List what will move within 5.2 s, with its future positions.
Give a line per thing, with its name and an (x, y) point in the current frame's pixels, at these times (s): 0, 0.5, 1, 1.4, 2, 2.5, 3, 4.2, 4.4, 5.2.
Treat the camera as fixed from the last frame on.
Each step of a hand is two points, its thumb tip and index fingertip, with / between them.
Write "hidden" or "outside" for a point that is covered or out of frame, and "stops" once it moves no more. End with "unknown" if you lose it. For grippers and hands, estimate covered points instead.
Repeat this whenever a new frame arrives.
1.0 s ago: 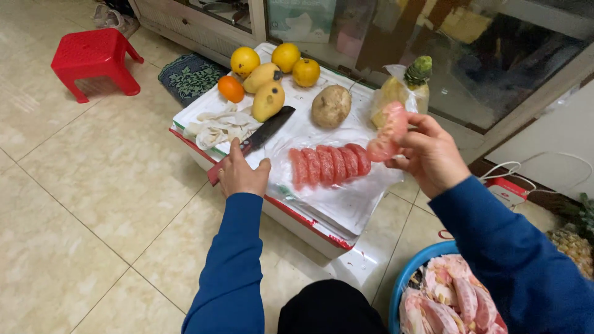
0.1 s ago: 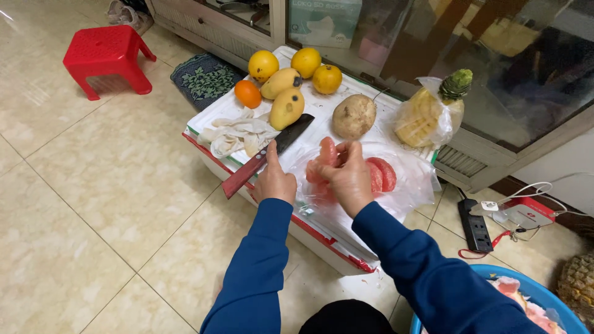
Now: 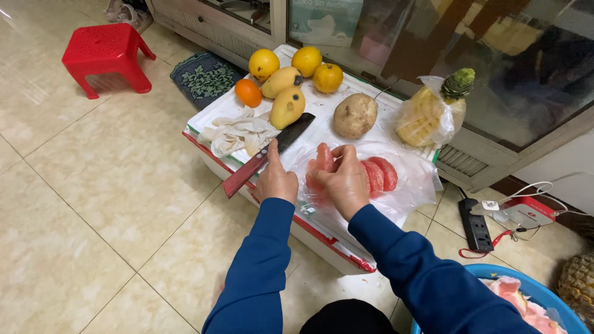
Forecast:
peeled pink pomelo segment: (321, 162) (317, 173) (314, 170) (315, 168) (317, 170) (326, 181) stops
clear plastic bag: (376, 180) (366, 176) (368, 173) (372, 170) (379, 168) (386, 165) (369, 174) (335, 162) stops
pomelo piece with white membrane: hidden hidden hidden hidden hidden hidden hidden (438, 307) (437, 308) outside
left hand: (285, 172)/(272, 141) (288, 170)/(272, 139) (291, 160)/(277, 127) (300, 158)/(277, 127) (295, 144)/(289, 108) (297, 164)/(278, 115) (327, 153)/(321, 144) (438, 332)/(445, 326) (428, 328)/(435, 328) (549, 319)/(556, 322)
right hand: (313, 173)/(331, 157) (309, 169)/(328, 169) (310, 171)/(316, 162) (312, 171)/(320, 161) (317, 176)/(325, 169) (346, 197)/(337, 189) (460, 213)/(456, 190) outside outside outside

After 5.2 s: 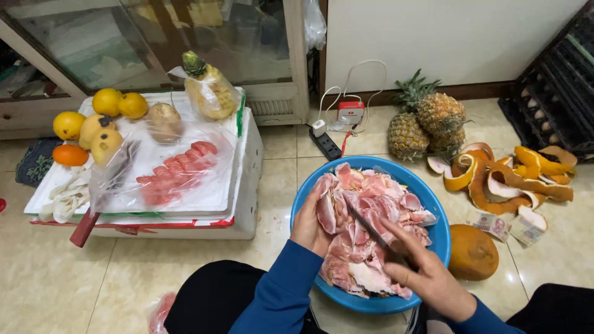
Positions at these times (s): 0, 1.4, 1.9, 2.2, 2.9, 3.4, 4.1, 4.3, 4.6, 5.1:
small knife with brown wooden handle: (381, 242) (342, 205) (385, 245) (368, 249) (347, 236) (365, 201) (367, 282) (368, 269) stops
pomelo piece with white membrane: (330, 208) (332, 213) (330, 216) (329, 213) (335, 213) (343, 224) (335, 217) (339, 216) (345, 219) (349, 221)
left hand: (319, 185)/(333, 183) (326, 203)/(334, 196) (327, 190)/(336, 198) (321, 190)/(331, 186) (332, 199)/(339, 191) (337, 195)/(348, 201) (321, 190)/(338, 192) (323, 189)/(341, 186) (331, 195)/(346, 187) (340, 198)/(350, 191)
right hand: (385, 271)/(381, 220) (362, 230)/(350, 204) (391, 252)/(391, 218) (375, 274)/(371, 228) (351, 262)/(344, 217) (383, 227)/(371, 194) (377, 291)/(370, 271) (380, 220)/(380, 212) (346, 196)/(342, 185) (356, 198)/(352, 191)

